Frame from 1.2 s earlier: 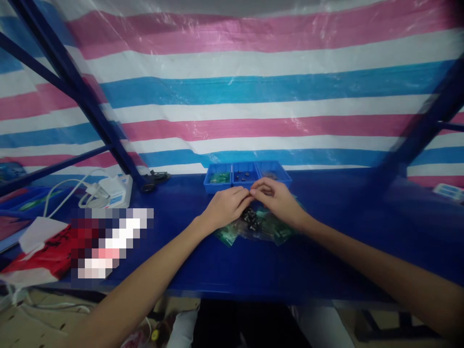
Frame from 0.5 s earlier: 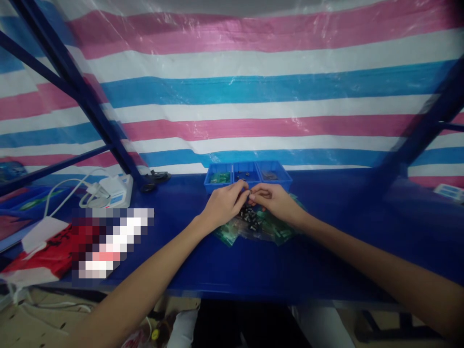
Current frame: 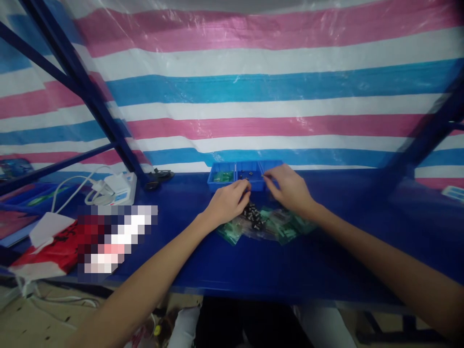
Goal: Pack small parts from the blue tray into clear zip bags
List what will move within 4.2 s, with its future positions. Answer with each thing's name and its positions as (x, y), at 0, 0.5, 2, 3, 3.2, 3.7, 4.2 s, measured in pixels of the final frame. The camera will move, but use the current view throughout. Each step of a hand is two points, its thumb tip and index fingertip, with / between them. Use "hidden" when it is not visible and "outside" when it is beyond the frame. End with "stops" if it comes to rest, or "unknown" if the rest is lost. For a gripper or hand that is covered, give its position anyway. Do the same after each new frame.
left hand: (248, 194)/(249, 193) (247, 194)/(248, 193) (243, 199)/(244, 200) (243, 200)/(244, 201) (244, 199)/(245, 200) (242, 194)/(249, 192) (249, 200)/(251, 198)
right hand: (266, 179)/(262, 178) (268, 176)/(264, 177) (260, 204)/(252, 207) (255, 205)/(254, 209) (256, 205)/(255, 209) (259, 202)/(256, 202) (258, 194)/(257, 196)

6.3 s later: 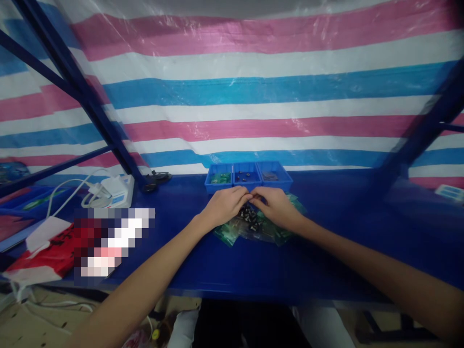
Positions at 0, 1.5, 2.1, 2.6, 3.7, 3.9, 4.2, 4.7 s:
left hand: (250, 197)/(247, 200) (237, 192)/(239, 187) (238, 192)/(240, 189) (238, 193)/(240, 191) (249, 201)/(244, 201) (249, 201)/(244, 201) (251, 202)/(245, 201) (248, 198)/(248, 198)
right hand: (251, 199)/(252, 203) (250, 209)/(244, 212) (253, 206)/(248, 211) (255, 207)/(253, 210) (251, 197)/(250, 196) (251, 197)/(249, 196) (252, 197)/(249, 197) (250, 203)/(247, 202)

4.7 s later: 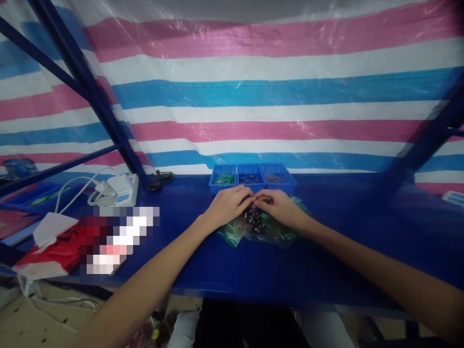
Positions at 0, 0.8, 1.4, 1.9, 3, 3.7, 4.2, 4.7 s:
left hand: (253, 199)/(252, 200) (252, 196)/(254, 196) (250, 201)/(253, 198) (255, 201)/(251, 202) (243, 192)/(244, 195) (244, 191)/(244, 194) (246, 193)/(245, 197) (248, 195)/(246, 197)
right hand: (255, 204)/(252, 203) (255, 200)/(257, 207) (255, 199)/(257, 203) (258, 196)/(255, 197) (259, 201)/(259, 206) (257, 210)/(247, 209) (258, 209)/(251, 214) (259, 209)/(258, 212)

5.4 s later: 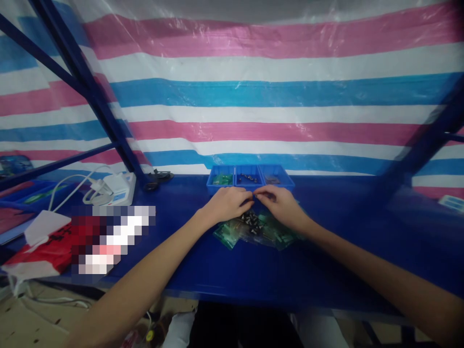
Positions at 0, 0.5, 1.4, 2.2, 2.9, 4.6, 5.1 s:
left hand: (253, 202)/(250, 201) (256, 203)/(249, 202) (252, 194)/(254, 191) (253, 194)/(253, 194) (258, 201)/(252, 202) unknown
right hand: (259, 196)/(254, 195) (257, 197)/(252, 198) (256, 197)/(256, 204) (257, 196)/(257, 201) (259, 194)/(256, 195) (254, 207)/(250, 209) (254, 206)/(251, 209)

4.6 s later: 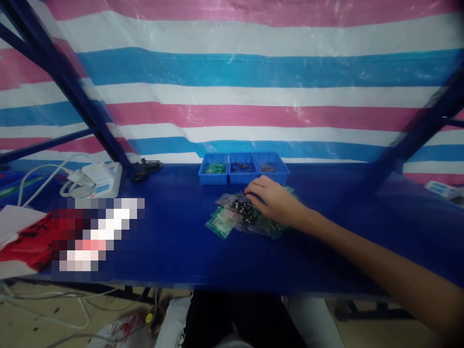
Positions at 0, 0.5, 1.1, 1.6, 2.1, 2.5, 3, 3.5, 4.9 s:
right hand: (248, 196)/(244, 198) (248, 195)/(245, 199) (250, 198)/(240, 196) (247, 202)/(239, 205) (246, 201)/(244, 205) (245, 201)/(245, 206) (245, 202)/(245, 207) (250, 195)/(244, 192) (254, 185)/(252, 188)

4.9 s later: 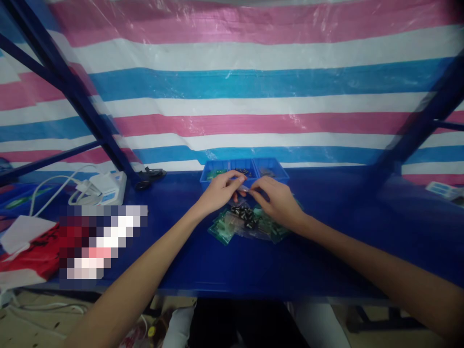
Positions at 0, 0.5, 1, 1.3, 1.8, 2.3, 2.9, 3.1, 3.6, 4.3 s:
small clear zip bag: (244, 189) (248, 189) (249, 185) (245, 183) (248, 185) (249, 185) (253, 175) (267, 171) stops
left hand: (244, 179)/(247, 180) (251, 197)/(252, 179) (246, 194)/(256, 178) (245, 191)/(250, 176) (243, 187)/(247, 187) (249, 195)/(254, 184) (244, 187)/(248, 172) (243, 188)/(246, 175) (242, 192)/(246, 189) (243, 193)/(246, 190)
right hand: (253, 191)/(251, 194) (253, 186)/(256, 194) (253, 186)/(248, 187) (255, 184)/(251, 186) (253, 188)/(250, 186) (252, 185)/(255, 197) (260, 176)/(259, 175) (274, 164)/(271, 162) (261, 196)/(262, 196) (261, 198)/(257, 200)

